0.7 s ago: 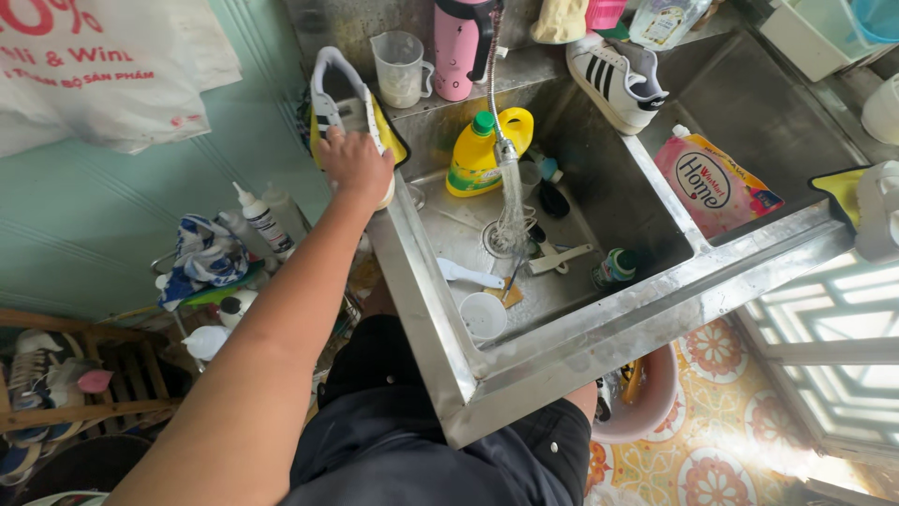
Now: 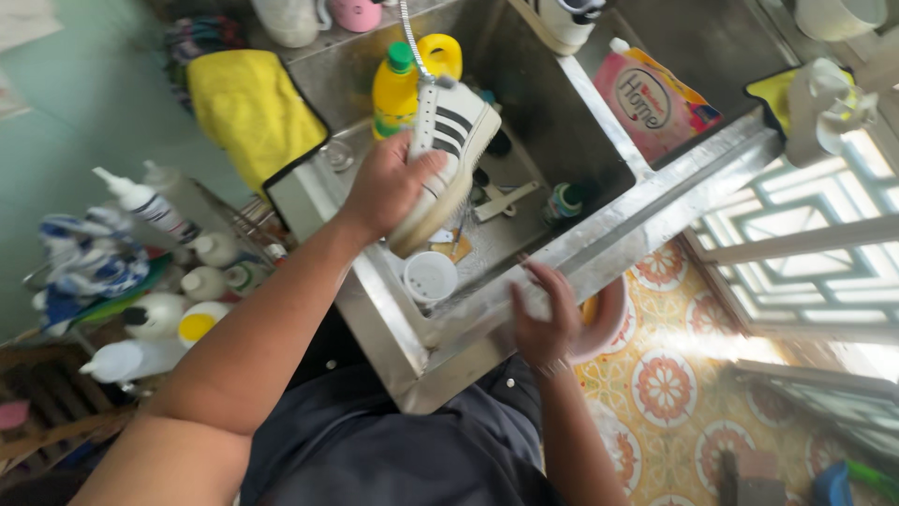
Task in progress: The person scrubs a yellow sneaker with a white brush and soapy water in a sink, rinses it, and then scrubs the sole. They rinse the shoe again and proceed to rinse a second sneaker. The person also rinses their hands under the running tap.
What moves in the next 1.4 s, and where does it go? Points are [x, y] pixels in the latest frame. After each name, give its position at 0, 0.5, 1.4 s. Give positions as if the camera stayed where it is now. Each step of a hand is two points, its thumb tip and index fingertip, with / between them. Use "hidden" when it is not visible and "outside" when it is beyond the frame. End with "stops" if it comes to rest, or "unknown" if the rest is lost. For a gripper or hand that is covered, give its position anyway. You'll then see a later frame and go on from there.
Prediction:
white sneaker with black stripes: [444, 152] [442, 202] [492, 170]
left hand: [439, 159]/[447, 155] [438, 156]/[461, 173] [485, 158]/[480, 163]
right hand: [515, 286]/[531, 264] [450, 236]/[472, 175] [495, 161]/[480, 171]

